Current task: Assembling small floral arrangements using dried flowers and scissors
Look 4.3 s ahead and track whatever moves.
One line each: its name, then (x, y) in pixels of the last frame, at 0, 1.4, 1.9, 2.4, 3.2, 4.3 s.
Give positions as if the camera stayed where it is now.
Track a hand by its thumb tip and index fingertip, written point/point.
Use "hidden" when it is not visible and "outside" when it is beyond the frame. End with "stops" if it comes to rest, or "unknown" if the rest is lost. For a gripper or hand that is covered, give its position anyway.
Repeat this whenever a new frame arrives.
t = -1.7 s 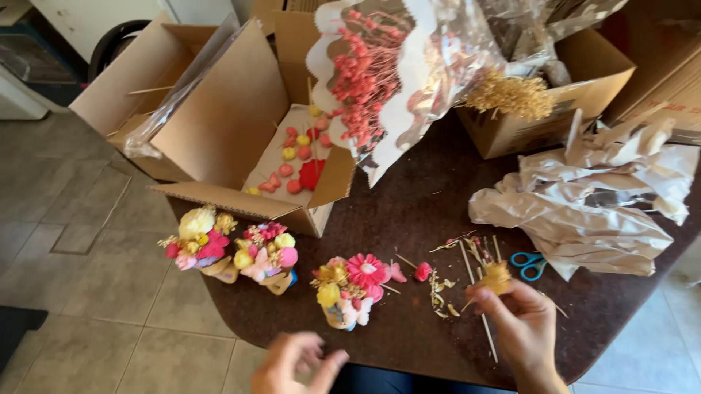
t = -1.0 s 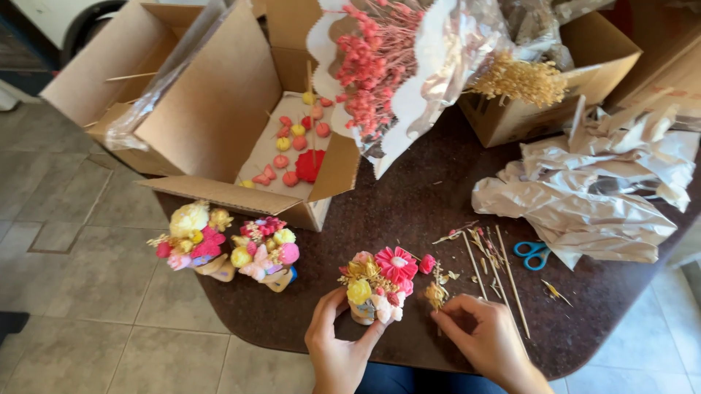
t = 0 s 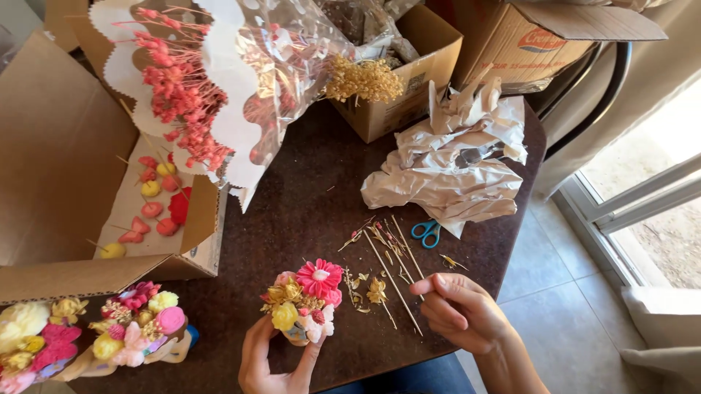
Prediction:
wooden skewer: (416, 266) (415, 282) (417, 293) (332, 387) outside (356, 310)
left hand: (319, 331)/(279, 315) (323, 334)/(276, 312) (331, 324)/(286, 315) (328, 327)/(291, 323) (328, 329)/(292, 323) (335, 328)/(290, 321)
right hand: (435, 281)/(412, 290) (441, 308)/(447, 308) (415, 307)/(413, 304) (357, 330)/(348, 307) (335, 366)/(322, 338) (342, 331)/(350, 314)

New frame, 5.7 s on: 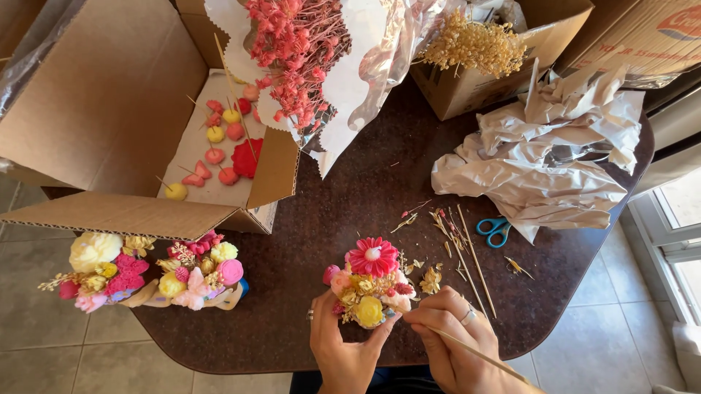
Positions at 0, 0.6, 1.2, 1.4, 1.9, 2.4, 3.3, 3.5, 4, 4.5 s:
small flower arrangement with pink daisy: (369, 285) (369, 286) (371, 284) (374, 285) (376, 286) (361, 285) (376, 308) (375, 304) (377, 306) (372, 295)
golden dried flower: (430, 280) (430, 280) (430, 280) (430, 280) (430, 280) (430, 280) (487, 329) (453, 353) (418, 346) (414, 322)
wooden skewer: (476, 352) (450, 345) (462, 332) (458, 342) (440, 336) (494, 244) (477, 246) stops
pink dried bud on a stem: (403, 289) (403, 290) (406, 291) (408, 292) (414, 286) (398, 289) (417, 329) (416, 317) (418, 315) (412, 302)
left hand: (396, 314)/(344, 286) (392, 315)/(347, 288) (396, 316)/(349, 289) (394, 315)/(349, 288) (393, 319)/(350, 289) (393, 312)/(337, 291) (357, 303)/(357, 299) (381, 314)/(351, 299) (365, 308)/(355, 302) (396, 322)/(347, 296)
right hand: (416, 322)/(407, 314) (407, 321)/(402, 313) (417, 317)/(410, 309) (412, 317)/(404, 312) (403, 316)/(398, 309) (500, 280)/(502, 276) (466, 344)/(500, 309) (442, 358)/(438, 361) (430, 362)/(437, 345) (415, 346)/(458, 308)

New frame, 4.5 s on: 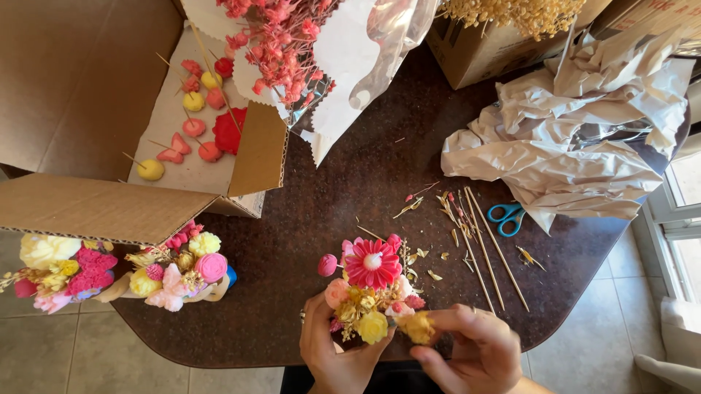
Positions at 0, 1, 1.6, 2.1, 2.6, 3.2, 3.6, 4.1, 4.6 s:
golden dried flower: (416, 326) (431, 335) (413, 333) (402, 332) (397, 331) (394, 319) (402, 310) (406, 313) (406, 315)
pink dried bud on a stem: (414, 301) (421, 312) (422, 307) (415, 304) (414, 299) (414, 299) (423, 307) (435, 357) (398, 355)
right hand: (417, 352)/(468, 315) (423, 350)/(443, 326) (401, 346)/(422, 327) (398, 353)/(421, 322) (388, 334)/(408, 329) (415, 329)/(430, 293) (418, 312)/(429, 301) (441, 369)/(444, 363) (399, 379)/(409, 369)

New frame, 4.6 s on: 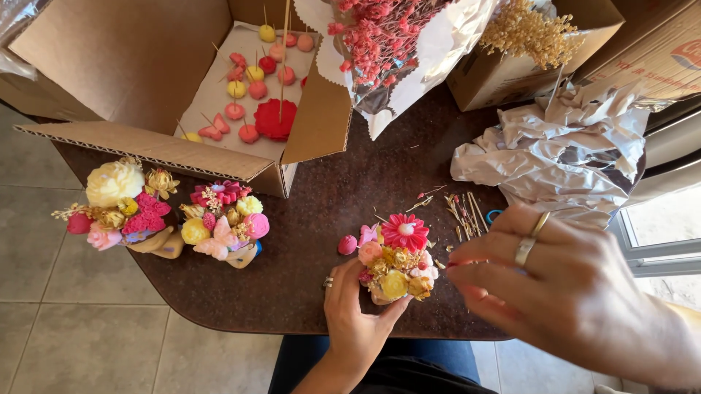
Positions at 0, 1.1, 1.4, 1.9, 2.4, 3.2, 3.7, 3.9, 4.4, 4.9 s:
small flower arrangement with pink daisy: (398, 260) (413, 250) stops
blue-handled scissors: (495, 217) (500, 216) (510, 217) (492, 258) (658, 232) (568, 253) (521, 244) (521, 241) (543, 243) (543, 243)
pink dried bud on a stem: (451, 266) (504, 243) (497, 231) (550, 216) (553, 189) (616, 197) (584, 186) (579, 181) (549, 256) (432, 268)
left hand: (410, 291)/(366, 259) (496, 284)/(504, 267) (487, 271)/(496, 254) (545, 258)/(544, 234) (525, 237)/(555, 211) (573, 257)/(622, 219) (543, 244)/(594, 202) (546, 271)/(591, 192) (515, 329)/(561, 277) (410, 301)/(400, 277)
right hand: (453, 283)/(460, 277) (494, 229)/(500, 218) (505, 228)/(505, 229) (542, 257)/(529, 262) (634, 242)/(625, 244) (593, 279)/(611, 282) (538, 258)/(549, 270) (531, 255)/(547, 250) (551, 264)/(565, 256) (427, 276)/(443, 272)

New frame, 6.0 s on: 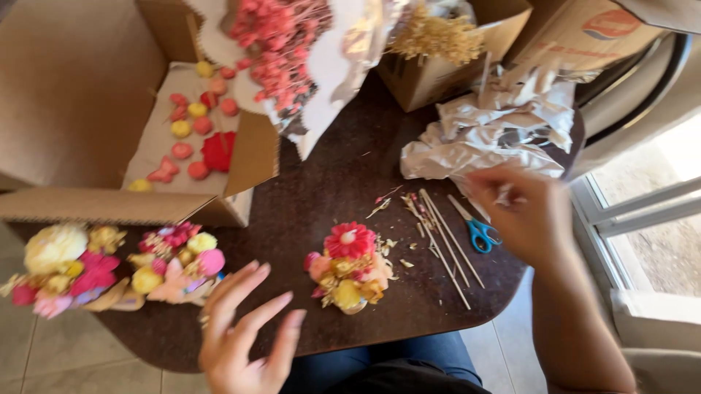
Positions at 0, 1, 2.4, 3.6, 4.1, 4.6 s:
pink dried bud on a stem: hidden (449, 193) (402, 270) hidden hidden hidden
left hand: (297, 309)/(289, 294) (390, 309)/(402, 297) (348, 318)/(327, 319) (356, 304)/(338, 259) (360, 328)/(321, 246) (354, 318)/(298, 244)
right hand: (472, 185)/(471, 177) (457, 201)/(456, 204) (399, 277)/(403, 273) (337, 280)/(344, 279) (348, 300)/(333, 288) (417, 205)/(411, 198)

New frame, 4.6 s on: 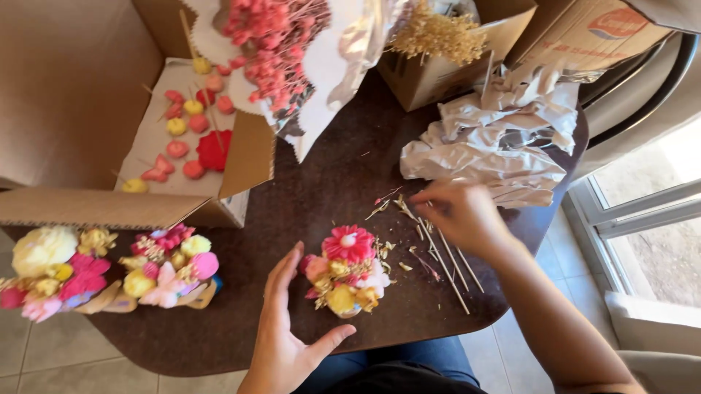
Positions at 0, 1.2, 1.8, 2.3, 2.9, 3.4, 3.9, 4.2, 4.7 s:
blue-handled scissors: (473, 230) (473, 230) (473, 230) (482, 232) (498, 285) (487, 295) (490, 302) (487, 297) (476, 235)
small pink dried bud sprig: (378, 201) (474, 249) (466, 243) (455, 241) (451, 230) (456, 231) (456, 229) (458, 231) (468, 255)
left hand: (352, 327)/(295, 251) (475, 285)/(466, 301) (470, 280)/(471, 274) (464, 270)/(468, 260) (458, 268)/(465, 238) (455, 264)/(471, 238) (458, 263)/(472, 238) (454, 262)/(472, 239) (458, 292)/(478, 262)
right hand: (417, 209)/(412, 203) (471, 269)/(471, 272) (469, 256)/(476, 266) (489, 249)/(497, 243) (511, 311)/(528, 305) (489, 314)/(514, 320) (500, 319)/(504, 333) (494, 315)/(503, 330) (487, 267)/(484, 235)

